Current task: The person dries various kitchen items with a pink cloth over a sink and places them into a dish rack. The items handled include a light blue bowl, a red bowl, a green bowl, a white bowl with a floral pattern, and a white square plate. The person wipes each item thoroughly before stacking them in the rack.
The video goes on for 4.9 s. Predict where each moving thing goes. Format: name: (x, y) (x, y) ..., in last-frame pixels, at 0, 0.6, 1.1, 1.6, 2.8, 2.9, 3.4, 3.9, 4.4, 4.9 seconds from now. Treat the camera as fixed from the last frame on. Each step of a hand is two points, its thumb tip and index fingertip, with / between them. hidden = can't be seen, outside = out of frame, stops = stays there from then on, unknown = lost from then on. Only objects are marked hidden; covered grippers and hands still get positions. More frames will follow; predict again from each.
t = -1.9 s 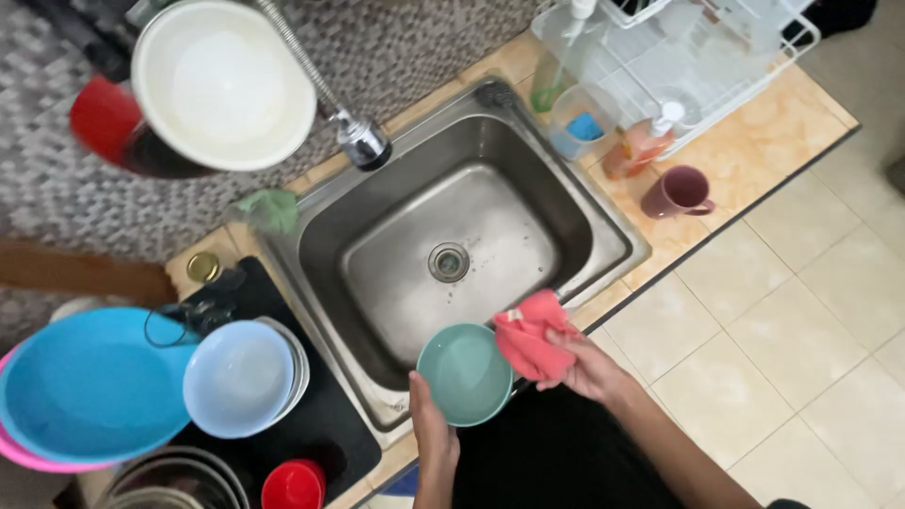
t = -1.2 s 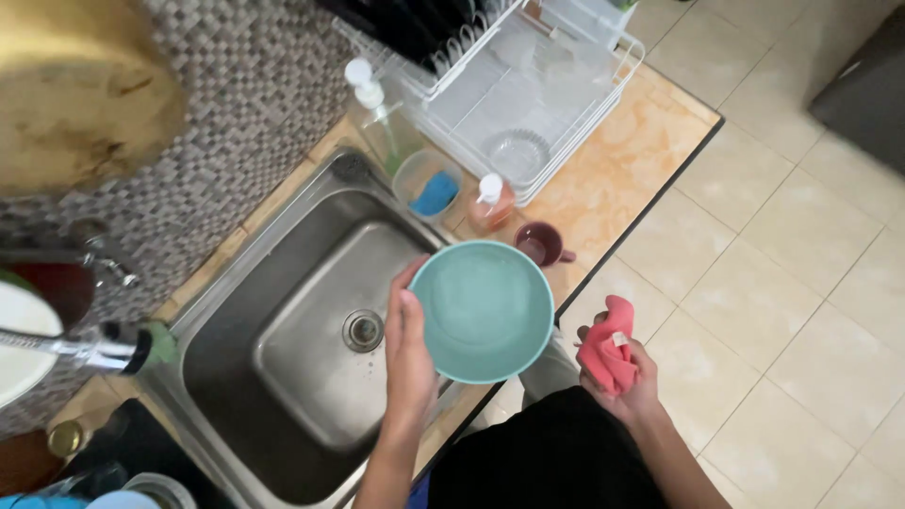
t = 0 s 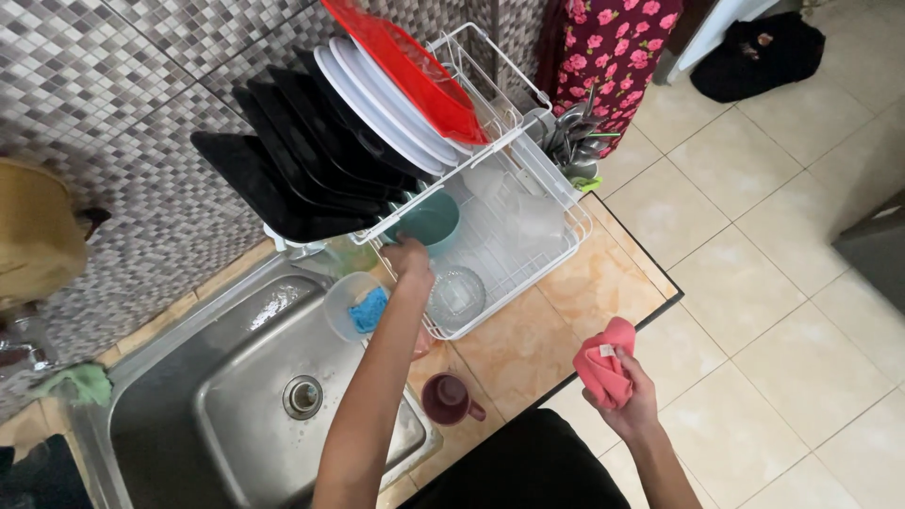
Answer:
pink cloth: (605, 363) (598, 359) (575, 361) (386, 405) (285, 501) (293, 507) (198, 452) outside (169, 473) (146, 505)
light blue bowl: outside outside outside outside (118, 454) (212, 418) (287, 445) (285, 432) (257, 466) (210, 465)
left hand: (399, 231)/(396, 240) (441, 249)/(445, 247) (466, 290)/(461, 272) outside/(253, 505) (125, 507)/(126, 499) (168, 453)/(195, 433) (226, 473)/(257, 444) (225, 479)/(244, 454) (185, 506)/(218, 473) outside/(171, 484)
right hand: (623, 349)/(605, 349) (616, 343)/(600, 345) (595, 352)/(575, 344) (383, 436)/(371, 397) outside/(281, 489) outside/(290, 489) (206, 475)/(198, 450) outside (173, 489)/(164, 476) outside

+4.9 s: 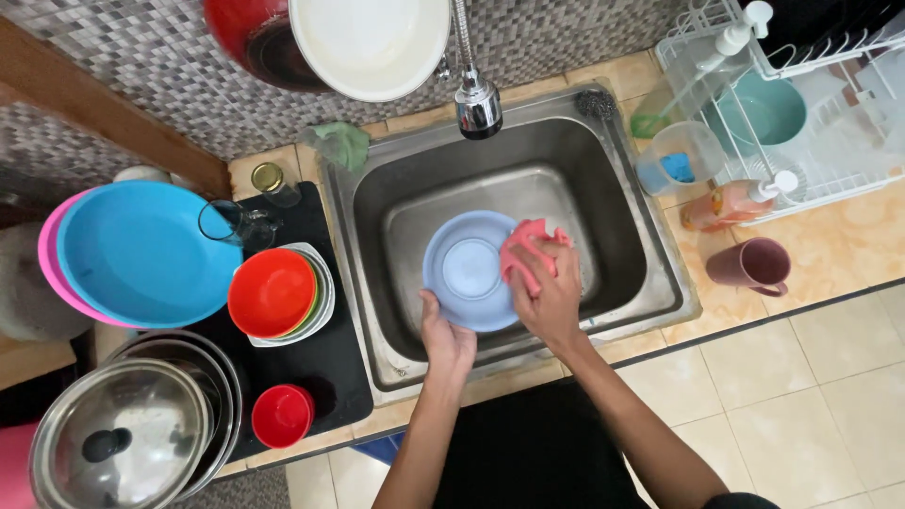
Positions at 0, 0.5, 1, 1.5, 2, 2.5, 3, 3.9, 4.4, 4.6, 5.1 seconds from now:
pink cloth: (529, 252) (525, 273) (598, 265) (671, 256) (567, 306) (521, 324) (490, 319) (518, 316) (645, 353) (758, 353) outside
light blue bowl: (474, 270) (486, 273) (555, 271) (583, 288) (565, 289) (525, 289) (482, 299) (518, 302) (581, 322) (637, 307) (837, 214)
left hand: (420, 290)/(444, 271) (465, 291)/(481, 294) (613, 328)/(590, 293) (536, 283)/(544, 273) (520, 286)/(528, 284) (482, 290)/(486, 279) (432, 293)/(442, 283) (469, 287)/(485, 292) (546, 287)/(554, 291) (600, 261)/(603, 267) (787, 183)/(778, 182)
right hand: (513, 270)/(515, 247) (514, 274)/(519, 249) (605, 272)/(596, 270) (652, 257)/(669, 231) (582, 329)/(559, 318) (520, 332)/(509, 316) (521, 336)/(489, 329) (526, 349)/(507, 329) (661, 364)/(638, 346) (789, 364)/(769, 354) outside

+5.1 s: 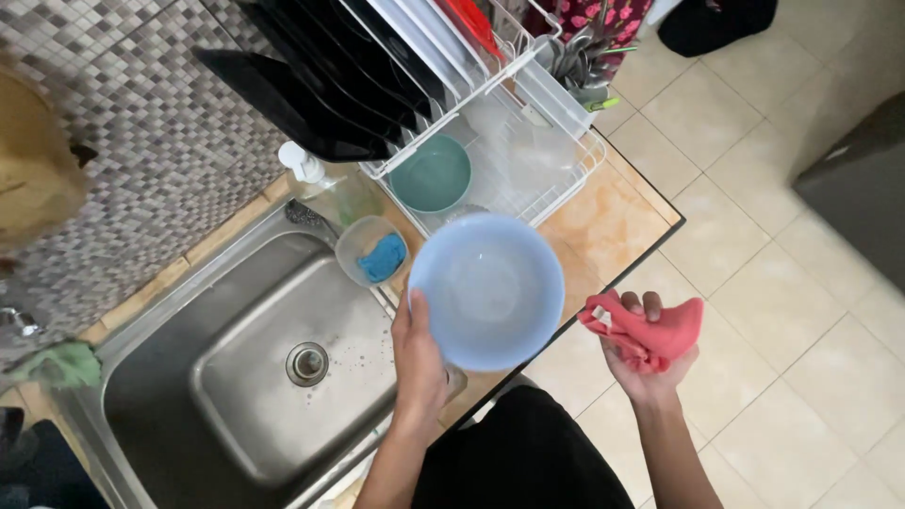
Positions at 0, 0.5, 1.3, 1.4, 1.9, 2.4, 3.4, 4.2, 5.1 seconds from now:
pink cloth: (645, 331) (645, 284) (578, 258) (541, 275) (433, 332) (338, 445) (335, 445) (340, 453) (137, 473)
light blue bowl: (486, 291) (443, 180) (435, 162) stops
red bowl: outside outside outside outside outside outside outside (175, 440) (220, 471)
left hand: (414, 292)/(431, 273) (437, 214)/(421, 209) (520, 249)/(523, 233) (508, 290)/(503, 265) (222, 506)/(218, 493) outside outside (172, 468)/(180, 460) (167, 491)/(196, 472)
right hand: (683, 307)/(654, 321) (672, 263)/(656, 272) (602, 264)/(567, 243) (558, 303)/(549, 254) (435, 316)/(423, 311) (338, 430)/(335, 437) (332, 431)/(329, 430) (345, 441)/(337, 443) (150, 504)/(136, 495)

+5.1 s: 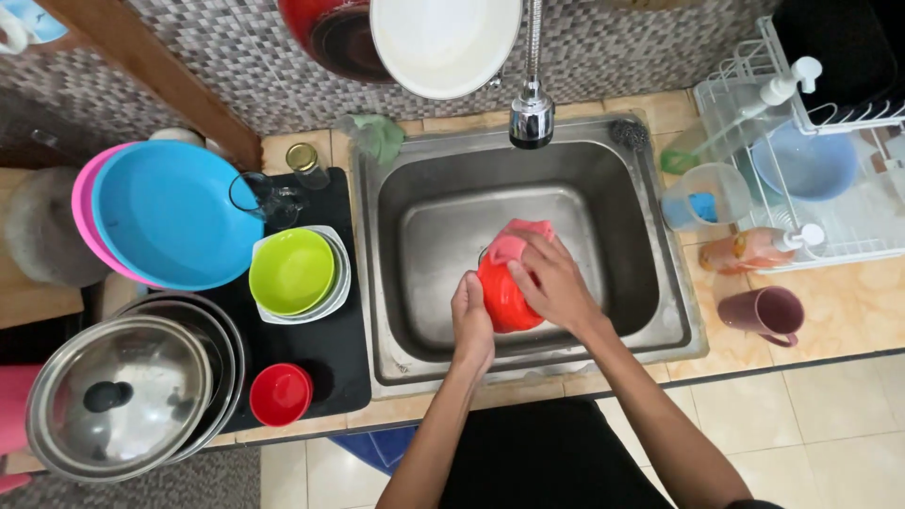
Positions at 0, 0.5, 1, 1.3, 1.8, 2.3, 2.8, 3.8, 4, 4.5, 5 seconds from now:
pink cloth: (519, 240) (521, 267) (567, 253) (504, 282) (559, 277) (541, 267) (540, 312) (481, 320) (522, 331) (501, 322) (524, 345)
red bowl: (511, 288) (505, 302) (508, 272) (500, 269) (510, 272) (511, 294) (500, 303) (494, 297) (516, 320) stops
left hand: (471, 275)/(496, 276) (469, 293)/(487, 282) (459, 271)/(481, 261) (451, 279)/(473, 267) (449, 271)/(481, 270) (508, 283)/(499, 293) (469, 291)/(480, 273) (460, 307)/(464, 271) (482, 317)/(492, 282) (475, 317)/(479, 287) (472, 319)/(477, 287)
right hand: (511, 271)/(500, 257) (509, 288)/(512, 267) (554, 271)/(557, 267) (498, 307)/(488, 285) (567, 245)/(542, 244) (542, 284)/(551, 265) (551, 336)/(529, 317) (487, 321)/(476, 302) (528, 337)/(526, 341) (489, 318)/(489, 329) (536, 334)/(535, 333)

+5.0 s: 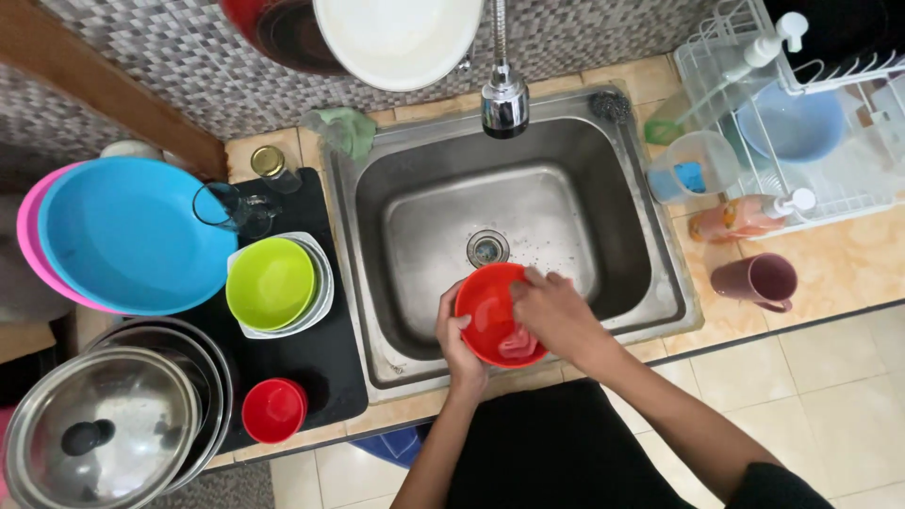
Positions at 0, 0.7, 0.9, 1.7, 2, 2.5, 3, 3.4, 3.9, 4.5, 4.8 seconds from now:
pink cloth: (519, 339) (640, 366) (667, 384) (855, 356) (854, 338) (857, 317) (829, 285) (677, 303) (591, 320) (545, 262) (482, 260)
red bowl: (503, 314) (528, 330) (584, 320) (822, 145) (785, 130) (799, 116) stops
lime green bowl: (270, 283) (270, 283) (270, 283) (270, 283) (270, 283) (270, 283) (270, 283) (270, 283) (277, 263) (483, 254) (500, 281)
left hand: (463, 317)/(467, 283) (486, 321)/(499, 309) (541, 309)/(548, 295) (803, 170)/(766, 155) (783, 160)/(743, 143) (830, 172)/(776, 161) (699, 293)/(715, 298) (454, 298)/(452, 293) (314, 277)/(308, 281) (451, 249)/(475, 252) (462, 268)/(484, 259)
right hand: (531, 327)/(529, 326) (654, 355)/(646, 342) (683, 375)/(668, 352) (886, 355)/(849, 326) (884, 335)/(847, 309) (889, 310)/(847, 287) (857, 305)/(800, 297) (680, 297)/(660, 277) (594, 313)/(587, 297) (556, 261)/(551, 233) (495, 289)/(482, 277)

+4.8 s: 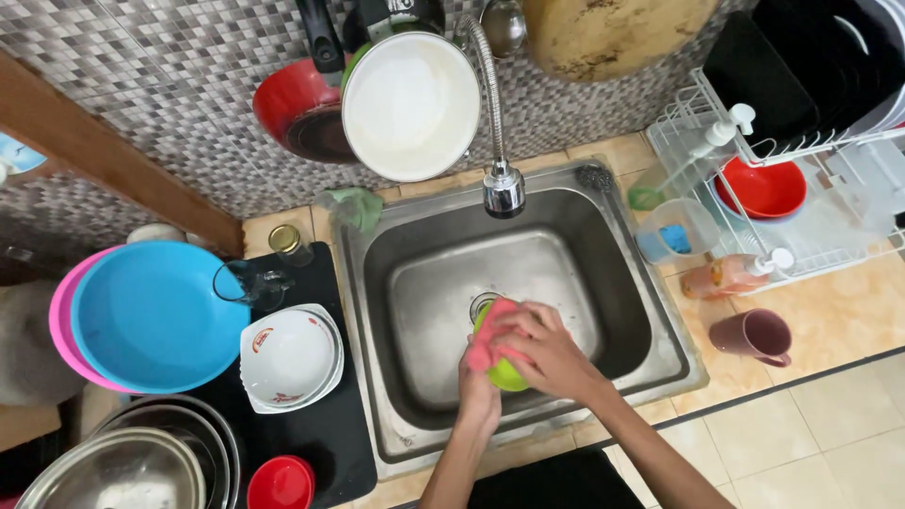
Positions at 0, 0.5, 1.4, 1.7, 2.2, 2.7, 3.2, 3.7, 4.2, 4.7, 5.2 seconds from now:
pink cloth: (493, 332) (499, 311) (550, 324) (554, 370) (593, 403) (580, 393) (497, 343) (483, 366) (487, 361) (483, 367) (482, 359)
lime green bowl: (508, 348) (495, 353) (501, 336) (514, 343) (534, 365) (516, 376) (518, 371) (507, 376) (502, 363) (498, 372) (507, 368)
left hand: (472, 338)/(491, 327) (449, 348)/(476, 332) (449, 345)/(474, 325) (483, 353)/(498, 358) (558, 419)/(536, 369) (472, 359)/(486, 346) (473, 360)/(477, 343) (462, 361)/(472, 349) (457, 359)/(461, 340) (453, 364)/(464, 354) (457, 368)/(468, 347)
right hand: (508, 360)/(495, 348) (496, 328)/(486, 310) (540, 355)/(537, 347) (539, 304)/(526, 323) (570, 358)/(557, 354) (561, 351)/(556, 345) (505, 385)/(487, 351) (509, 391)/(484, 385) (472, 367)/(485, 343) (510, 380)/(493, 376) (492, 365)/(489, 343)

